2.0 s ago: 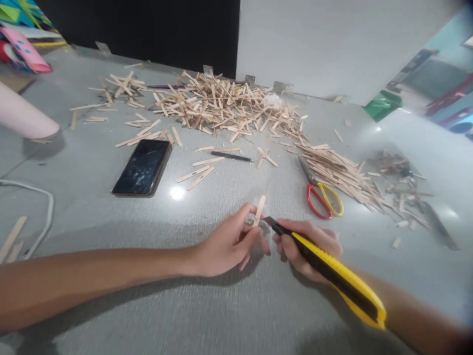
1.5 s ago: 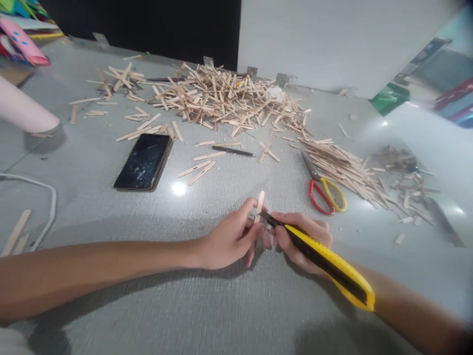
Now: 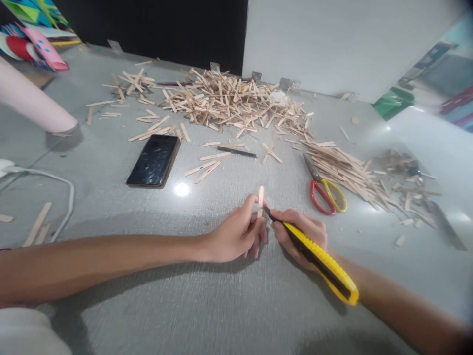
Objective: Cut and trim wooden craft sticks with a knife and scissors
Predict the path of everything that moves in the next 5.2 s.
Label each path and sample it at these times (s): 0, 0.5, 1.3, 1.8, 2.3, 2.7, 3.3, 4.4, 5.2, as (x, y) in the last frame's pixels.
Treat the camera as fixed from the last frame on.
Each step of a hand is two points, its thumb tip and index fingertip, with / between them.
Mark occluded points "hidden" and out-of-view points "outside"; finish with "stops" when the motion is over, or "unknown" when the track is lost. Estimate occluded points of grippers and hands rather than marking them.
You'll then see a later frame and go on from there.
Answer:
yellow utility knife: (311, 250) (307, 253) (300, 266) (313, 246) (311, 243) (316, 222) (325, 227) (282, 234) (282, 234)
scissors with red and yellow handles: (321, 185) (321, 185) (321, 185) (321, 185) (321, 185) (321, 185) (321, 185) hidden (339, 271)
wooden craft stick: (260, 203) (261, 202) (262, 204) (260, 204) (259, 200) (262, 199) (275, 201) (281, 179) (242, 181)
left hand: (272, 219)/(268, 215) (270, 221)/(268, 215) (269, 224)/(268, 219) (267, 221)/(266, 216) (270, 213)/(271, 207) (270, 213)/(272, 208) (273, 219)/(278, 218) (271, 150)/(264, 172) (245, 121)/(244, 159)
right hand: (277, 224)/(271, 221) (276, 225)/(267, 220) (274, 230)/(263, 222) (275, 223)/(270, 221) (274, 226)/(269, 217) (283, 211)/(275, 207) (296, 198)/(286, 192) unknown

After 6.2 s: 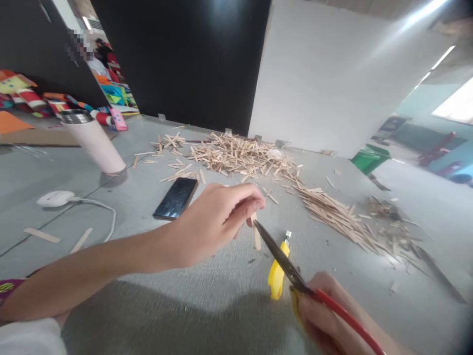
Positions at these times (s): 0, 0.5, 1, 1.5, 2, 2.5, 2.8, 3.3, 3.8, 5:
scissors with red and yellow handles: (305, 289) (312, 282) (308, 283) (311, 284) (308, 284) (306, 284) (310, 275) (307, 278) (307, 279) (315, 268)
wooden craft stick: (256, 230) (261, 209) (260, 210) (260, 209) (261, 209) (261, 212) (260, 210) (258, 207) (259, 211) (256, 207)
left hand: (259, 201)/(260, 214) (267, 224)/(274, 215) (260, 226)/(272, 217) (264, 222)/(265, 216) (260, 229)/(265, 220) (266, 228)/(265, 222) (261, 223)/(265, 219) (263, 222)/(267, 213) (262, 230)/(268, 220) (260, 224)/(262, 216)
right hand: (297, 296)/(312, 327) (296, 282)/(334, 347) (299, 284)/(321, 350) (298, 288)/(327, 354) (289, 288)/(326, 348) (287, 283)/(314, 335) (296, 269)/(322, 333) (297, 280)/(320, 331) (288, 279)/(322, 332) (308, 269)/(323, 322)

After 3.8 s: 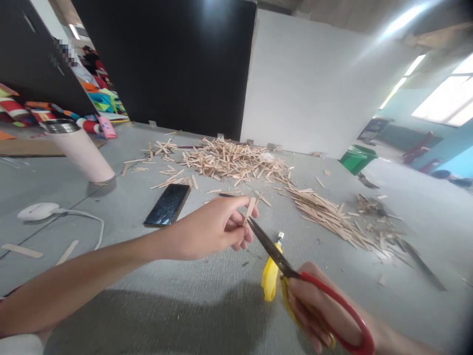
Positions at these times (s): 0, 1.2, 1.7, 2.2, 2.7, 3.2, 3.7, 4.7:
scissors with red and yellow handles: (295, 277) (302, 266) (296, 277) (295, 281) (295, 276) (291, 278) (289, 280) (293, 278)
left hand: (251, 232)/(257, 222) (250, 227)/(251, 218) (255, 229)/(254, 220) (260, 227)/(254, 220) (253, 231)/(250, 225) (246, 239)/(248, 233) (244, 242)/(251, 232) (246, 237)/(250, 231)
right hand: (278, 280)/(312, 329) (296, 268)/(313, 319) (280, 281)/(312, 334) (278, 281)/(310, 338) (278, 275)/(309, 331) (276, 281)/(308, 324) (274, 281)/(312, 337) (280, 286)/(308, 317)

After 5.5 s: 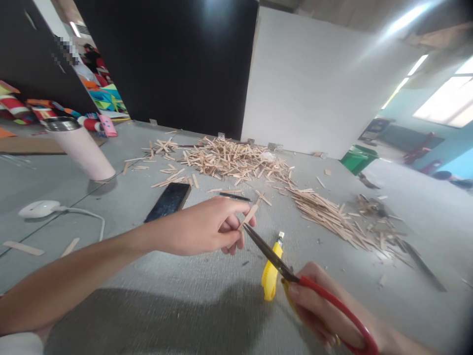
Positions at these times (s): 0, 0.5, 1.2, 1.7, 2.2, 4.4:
scissors with red and yellow handles: (293, 279) (293, 280) (294, 280) (295, 276) (299, 271) (296, 277)
left hand: (245, 238)/(249, 235) (243, 236)/(248, 234) (244, 236)/(250, 235) (245, 238)/(251, 238) (252, 222)/(256, 235) (251, 224)/(251, 236)
right hand: (279, 286)/(310, 322) (281, 284)/(310, 323) (278, 284)/(313, 326) (283, 279)/(307, 311) (283, 273)/(302, 296) (282, 275)/(316, 328)

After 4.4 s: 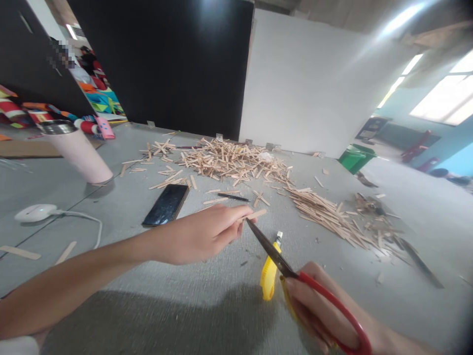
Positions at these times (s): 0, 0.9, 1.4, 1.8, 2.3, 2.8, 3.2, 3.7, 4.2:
scissors with red and yellow handles: (293, 276) (298, 281) (296, 286) (296, 288) (293, 285) (289, 289) (292, 286) (289, 277) (289, 274)
left hand: (248, 225)/(248, 237) (255, 224)/(254, 226) (259, 226)/(255, 225) (257, 226)/(255, 228) (258, 225)/(256, 228) (258, 228)/(254, 229) (257, 226)/(254, 227) (259, 223)/(254, 220) (258, 220)/(254, 219)
right hand: (279, 275)/(313, 326) (285, 281)/(313, 344) (286, 288)/(307, 339) (287, 291)/(297, 333) (278, 289)/(303, 334) (278, 297)/(291, 319) (275, 291)/(299, 330) (268, 284)/(302, 335) (273, 279)/(296, 314)

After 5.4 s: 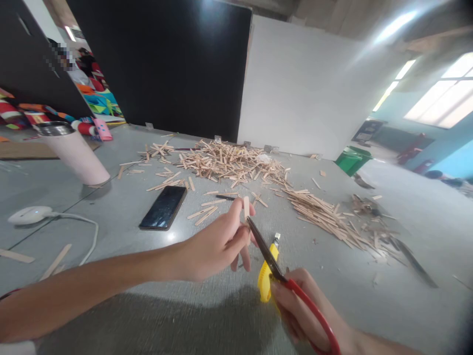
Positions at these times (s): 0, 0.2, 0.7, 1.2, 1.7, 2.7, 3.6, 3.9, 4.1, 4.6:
scissors with red and yellow handles: (284, 281) (282, 281) (289, 274) (296, 254) (303, 270) (298, 269) (296, 247) (289, 245) (289, 241) (290, 237)
wooden craft stick: (247, 212) (246, 214) (249, 210) (253, 211) (250, 196) (253, 209) (253, 207) (252, 207) (251, 198) (252, 202)
left hand: (255, 223)/(254, 224) (248, 225)/(253, 225) (246, 225)/(249, 227) (249, 213)/(230, 227) (245, 210)/(242, 224) (244, 219)/(248, 231) (249, 209)/(238, 225) (249, 202)/(232, 224) (247, 212)/(248, 220) (252, 219)/(257, 216)
right hand: (267, 279)/(292, 326) (263, 283)/(292, 330) (273, 271)/(300, 326) (282, 250)/(300, 298) (298, 275)/(308, 324) (288, 267)/(325, 322) (286, 242)/(305, 286) (274, 245)/(298, 275) (280, 242)/(301, 257) (289, 238)/(300, 249)

